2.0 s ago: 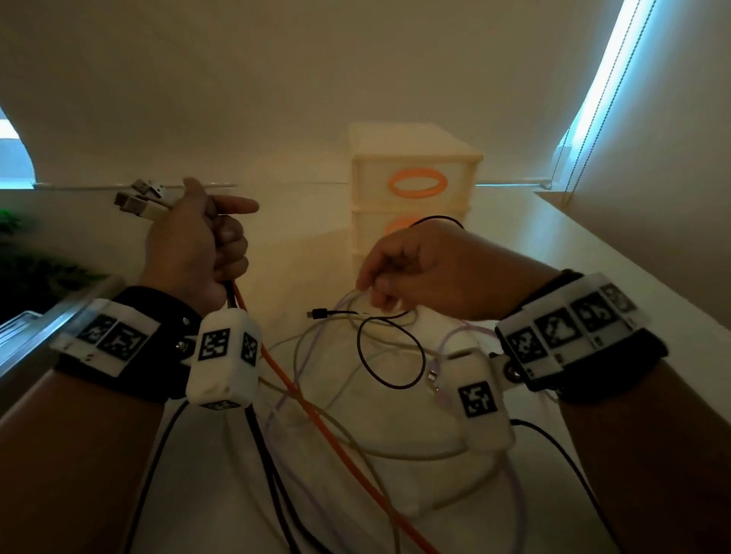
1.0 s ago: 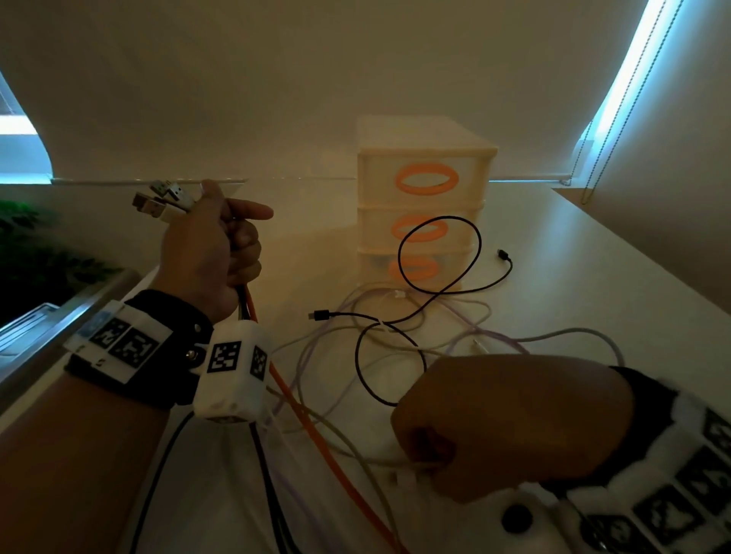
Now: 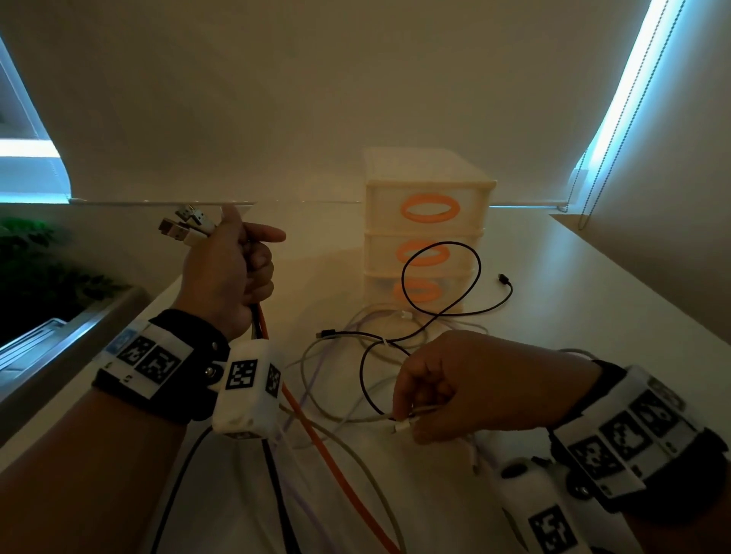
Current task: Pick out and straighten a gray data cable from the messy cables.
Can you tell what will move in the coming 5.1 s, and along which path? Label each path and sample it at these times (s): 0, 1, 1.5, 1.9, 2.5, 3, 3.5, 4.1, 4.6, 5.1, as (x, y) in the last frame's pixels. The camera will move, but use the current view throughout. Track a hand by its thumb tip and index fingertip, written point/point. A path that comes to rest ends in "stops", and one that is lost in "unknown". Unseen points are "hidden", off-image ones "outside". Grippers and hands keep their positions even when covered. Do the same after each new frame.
bundle of orange and black cables: (258, 320) (296, 344) (301, 339) (306, 316) (306, 323) (309, 326) (302, 321) (332, 339) (312, 324) (290, 316)
gray data cable: (360, 420) (421, 325) (349, 248) (331, 261) (369, 259) (328, 251) (334, 284) (356, 293) (316, 288) (335, 288)
left hand: (230, 205)/(280, 237) (308, 211)/(360, 227) (308, 215)/(352, 226) (283, 203)/(336, 203) (330, 232)/(366, 270) (304, 226)/(352, 235) (284, 219)/(326, 211) (363, 263)/(400, 297) (300, 224)/(346, 223) (297, 210)/(334, 210)
right hand: (411, 430)/(394, 412) (373, 227)/(377, 215) (357, 274)/(354, 285) (378, 312)/(371, 350) (396, 239)/(404, 267) (351, 283)/(342, 306) (368, 302)/(369, 335) (390, 260)/(390, 295) (335, 314)/(335, 341) (419, 280)/(420, 306)

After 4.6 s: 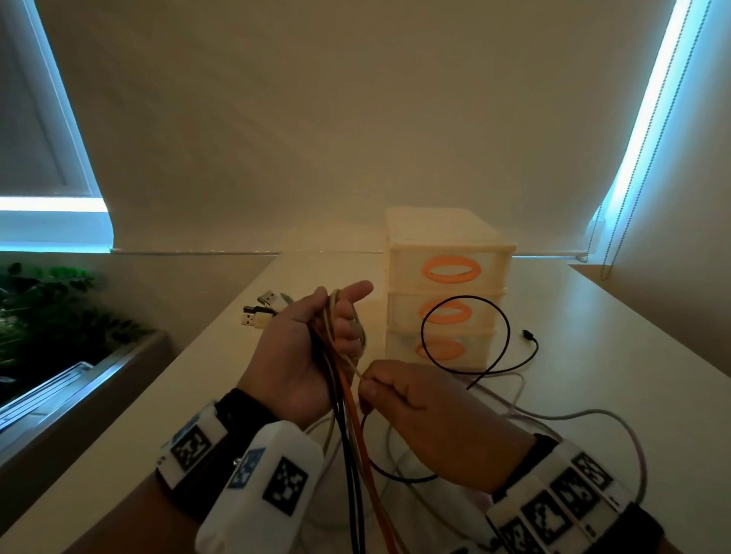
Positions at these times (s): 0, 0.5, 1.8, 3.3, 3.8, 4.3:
bundle of orange and black cables: (337, 386) (317, 381) (306, 363) (329, 373) (366, 402) hidden
gray data cable: (346, 359) (365, 357) (344, 347) (368, 344) (395, 379) hidden
left hand: (329, 287)/(372, 286) (327, 276)/(363, 279) (304, 273)/(339, 270) (344, 282)/(392, 301) (406, 338)/(443, 386) unknown
right hand: (362, 379)/(361, 406) (443, 341)/(444, 368) (416, 360)/(414, 387) (419, 346)/(422, 371) (421, 319)/(421, 336) unknown

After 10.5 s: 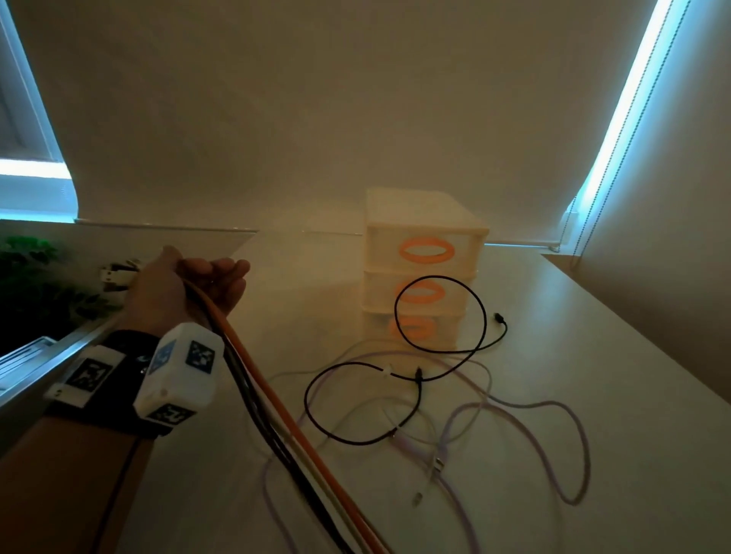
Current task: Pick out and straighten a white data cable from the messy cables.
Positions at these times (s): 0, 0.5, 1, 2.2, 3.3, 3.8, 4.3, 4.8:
bundle of orange and black cables: hidden hidden hidden (291, 392) (304, 358) (310, 357) (289, 338) (315, 365)
white data cable: (394, 402) (394, 402) (394, 402) (354, 331) (321, 311) (325, 309) (317, 313) (351, 333)

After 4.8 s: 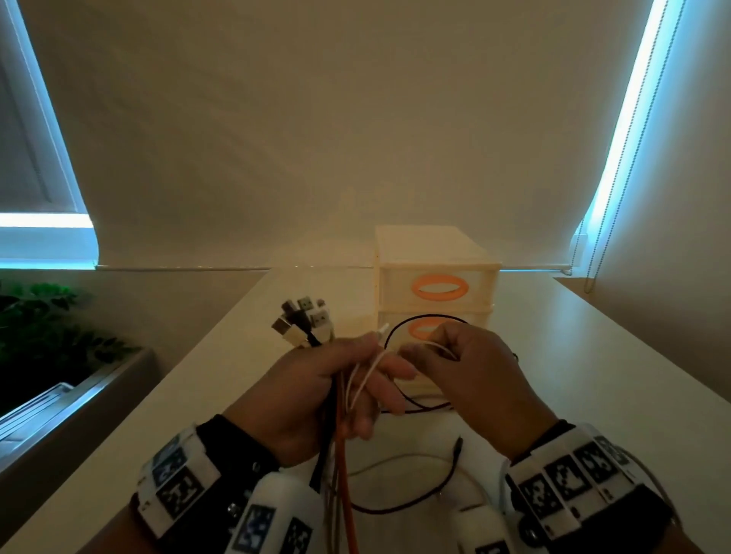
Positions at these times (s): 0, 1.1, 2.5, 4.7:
bundle of orange and black cables: (336, 417) (303, 388) (330, 399) hidden
white data cable: (368, 375) (333, 380) (336, 338) hidden
left hand: (372, 334)/(408, 375) (289, 287)/(318, 285) (333, 301)/(375, 322) unknown
right hand: (403, 340)/(432, 364) (376, 412)/(384, 443) (391, 343)/(408, 368) unknown

